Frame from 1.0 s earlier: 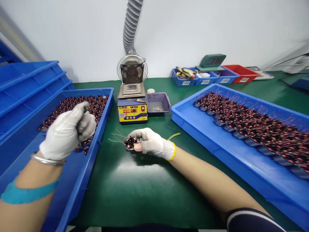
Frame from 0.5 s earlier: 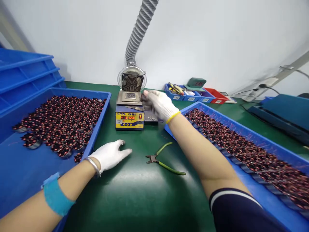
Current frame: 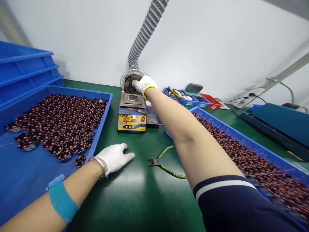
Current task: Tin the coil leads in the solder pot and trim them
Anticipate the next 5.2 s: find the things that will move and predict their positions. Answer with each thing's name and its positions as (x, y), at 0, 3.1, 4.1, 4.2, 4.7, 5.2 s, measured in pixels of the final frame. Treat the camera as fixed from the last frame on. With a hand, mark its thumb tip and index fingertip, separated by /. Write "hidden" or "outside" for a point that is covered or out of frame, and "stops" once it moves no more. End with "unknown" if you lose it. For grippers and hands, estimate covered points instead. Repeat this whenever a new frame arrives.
copper-wound stator coil: hidden (42, 159) (95, 146) (123, 149) (135, 154) (137, 157)
left hand: (135, 151)/(127, 147) (55, 170)/(48, 163) (112, 146)/(103, 145) (135, 151)/(122, 152) (137, 146)/(133, 148) (138, 147)/(135, 143)
right hand: (134, 79)/(139, 79) (177, 129)/(177, 123) (115, 173)/(120, 144) (121, 163)/(124, 142) (136, 163)/(127, 149) (143, 163)/(129, 150)

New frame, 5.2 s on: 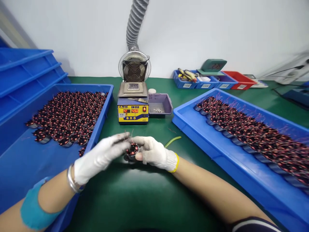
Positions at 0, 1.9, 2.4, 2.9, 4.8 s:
copper-wound stator coil: (132, 150) hidden hidden (133, 64) hidden
left hand: (130, 139)/(131, 135) (134, 153)/(133, 148) (134, 153)/(133, 148) (135, 154)/(133, 147) (40, 136)/(30, 142)

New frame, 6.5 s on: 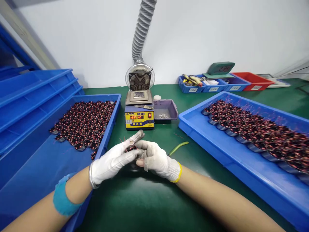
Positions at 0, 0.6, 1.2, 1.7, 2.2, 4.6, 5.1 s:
copper-wound stator coil: (132, 150) (133, 160) (144, 130) (136, 99) (132, 81) (210, 109) hidden
left hand: (139, 151)/(142, 130) (125, 133)/(137, 131) (120, 124)/(131, 132) (141, 147)/(139, 155) (142, 149)/(139, 149) (140, 155)/(141, 150) (45, 109)/(42, 110)
right hand: (136, 165)/(131, 147) (133, 177)/(129, 157) (143, 135)/(139, 123) unknown

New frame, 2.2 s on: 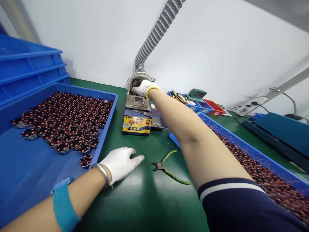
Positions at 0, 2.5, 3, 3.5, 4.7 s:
copper-wound stator coil: (136, 85) (197, 124) hidden hidden hidden
copper-wound stator coil: hidden hidden hidden (25, 134) (145, 164)
left hand: (144, 155)/(137, 155) (141, 161)/(138, 155) (36, 94)/(23, 94) (38, 131)/(33, 131) (145, 174)/(137, 142)
right hand: (133, 88)/(139, 86) (193, 123)/(196, 115) unknown

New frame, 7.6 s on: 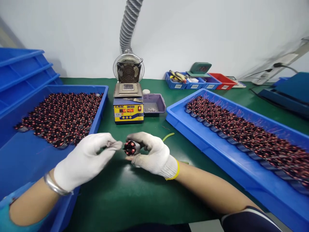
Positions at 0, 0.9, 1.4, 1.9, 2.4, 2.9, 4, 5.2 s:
copper-wound stator coil: (131, 148) (118, 114) (134, 88) (131, 81) (128, 76) (131, 67) (138, 85) (186, 109)
left hand: (117, 144)/(113, 153) (106, 122)/(107, 130) (116, 129)/(115, 139) (124, 142)/(123, 147) (125, 146)/(122, 151) (125, 147)/(124, 150) (125, 150)/(125, 149) unknown
right hand: (126, 158)/(126, 137) (117, 120)/(115, 105) (129, 92)/(128, 87) unknown

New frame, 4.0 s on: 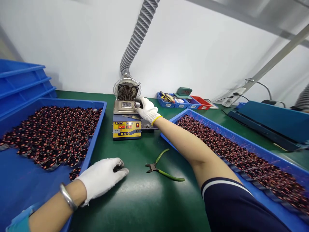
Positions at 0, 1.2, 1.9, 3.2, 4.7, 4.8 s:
copper-wound stator coil: (137, 104) (177, 126) (178, 123) (177, 129) stops
copper-wound stator coil: hidden hidden hidden (55, 164) (129, 157) (131, 153)
right hand: (137, 108)/(135, 98) (171, 127)/(176, 126) (172, 124)/(177, 121) (119, 194)/(112, 186) (129, 167)/(127, 148) (128, 164)/(129, 146)

